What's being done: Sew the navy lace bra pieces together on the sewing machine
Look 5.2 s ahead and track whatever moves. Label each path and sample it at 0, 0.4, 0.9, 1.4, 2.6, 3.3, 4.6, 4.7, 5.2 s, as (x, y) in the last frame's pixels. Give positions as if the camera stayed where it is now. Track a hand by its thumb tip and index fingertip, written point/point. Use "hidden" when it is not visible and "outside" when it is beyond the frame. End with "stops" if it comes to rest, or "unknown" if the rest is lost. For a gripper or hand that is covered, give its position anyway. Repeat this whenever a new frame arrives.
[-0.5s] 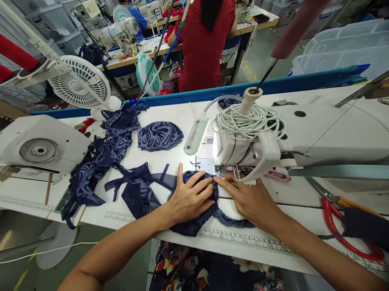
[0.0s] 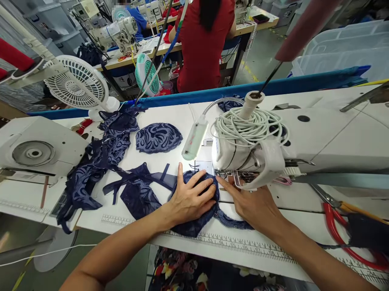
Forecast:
navy lace bra: (196, 204) (198, 199) (197, 199) (198, 200) (197, 181) (196, 179) (195, 171) stops
left hand: (215, 199)/(217, 188) (215, 193)/(217, 184) (215, 192)/(217, 183) (216, 195)/(218, 185) (200, 183)/(206, 181) (210, 196)/(217, 195) (213, 185)/(216, 183) (211, 184)/(216, 182) (196, 184)/(210, 181)
right hand: (241, 190)/(224, 182) (246, 187)/(238, 192) (243, 186)/(237, 184) (250, 182)/(241, 179) (222, 211)/(217, 203) (228, 210)/(222, 204) (225, 201)/(219, 186) (232, 199)/(228, 185) outside/(241, 270)

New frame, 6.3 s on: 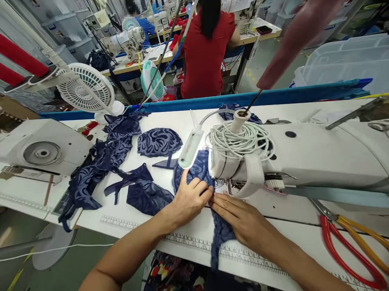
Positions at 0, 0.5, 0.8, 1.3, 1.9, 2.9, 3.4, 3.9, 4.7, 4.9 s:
left hand: (203, 191)/(209, 191) (200, 194)/(208, 196) (204, 198)/(212, 199) (205, 202)/(214, 198) (206, 201)/(216, 197) (202, 189)/(209, 189) (202, 191)/(209, 193) (207, 189)/(211, 192) (206, 197)/(215, 194) (203, 192)/(212, 191)
right hand: (235, 214)/(210, 204) (238, 218)/(213, 210) (238, 218)/(213, 210) (239, 219)/(214, 211) (236, 219)/(214, 211) (242, 208)/(215, 195) (241, 212)/(215, 202) (236, 207)/(209, 193) (232, 214)/(214, 206) (231, 212)/(214, 202)

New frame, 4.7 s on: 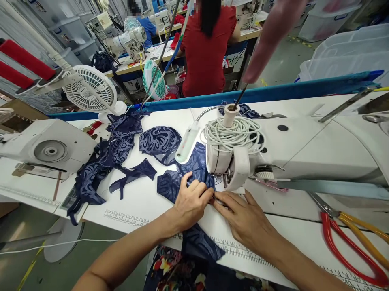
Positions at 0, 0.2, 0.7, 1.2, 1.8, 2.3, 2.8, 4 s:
left hand: (205, 193)/(214, 190) (202, 188)/(211, 187) (202, 186)/(209, 184) (201, 183)/(211, 182) (158, 173)/(171, 162) (204, 185)/(208, 187) (208, 186)/(194, 185) (204, 180)/(203, 186)
right hand: (231, 209)/(213, 201) (230, 207)/(213, 198) (227, 203)/(212, 194) (229, 200)/(214, 191) (227, 197)/(214, 189) (228, 190)/(217, 182) (225, 185)/(214, 180) (225, 182)/(216, 181)

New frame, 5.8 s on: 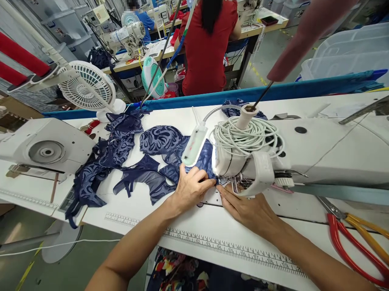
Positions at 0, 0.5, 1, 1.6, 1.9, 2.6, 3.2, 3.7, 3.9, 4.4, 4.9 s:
left hand: (207, 181)/(213, 183) (210, 178)/(213, 180) (210, 179)/(213, 181) (207, 180)/(214, 183) (206, 182)/(214, 184) (211, 180)/(211, 181) (209, 182)/(214, 182) (206, 187)/(214, 187) (206, 187)/(212, 189) (201, 181)/(211, 181) (198, 183)/(214, 181)
right hand: (233, 193)/(221, 194) (225, 194)/(216, 187) (231, 192)/(219, 185) (231, 194)/(221, 191) (232, 196)/(220, 189) (228, 195)/(217, 186) (229, 196)/(219, 186) (231, 193)/(219, 188) unknown

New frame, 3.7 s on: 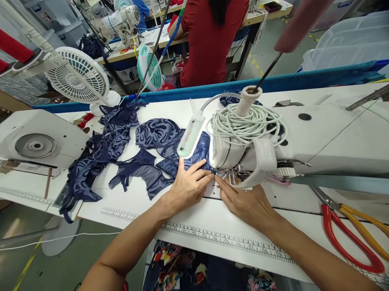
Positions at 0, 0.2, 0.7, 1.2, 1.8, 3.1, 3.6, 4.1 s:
navy lace bra: (196, 156) (197, 155) (197, 151) (197, 152) (188, 152) (189, 150) (176, 145) (178, 147)
left hand: (203, 179)/(211, 179) (203, 180)/(209, 182) (198, 174)/(209, 174) (195, 176)/(211, 174) (197, 168)/(198, 169) (194, 169)/(203, 170) (179, 161)/(188, 161) (185, 166)/(193, 167)

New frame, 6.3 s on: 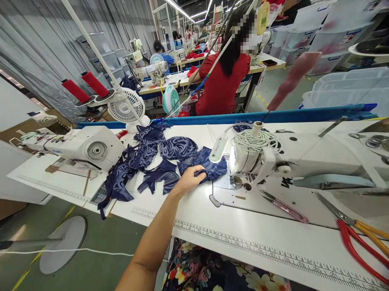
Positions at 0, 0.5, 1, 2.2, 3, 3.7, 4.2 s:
navy lace bra: (205, 164) (201, 163) (200, 175) (207, 183) stops
pink thread snips: (286, 208) (286, 208) (286, 208) (286, 208) (286, 208) (286, 208) (263, 213)
left hand: (208, 174)/(208, 175) (202, 166)/(201, 165) (195, 183)/(199, 183) (213, 199)/(213, 204) (211, 198)/(213, 204) (197, 185)/(197, 188) (213, 199)/(213, 201)

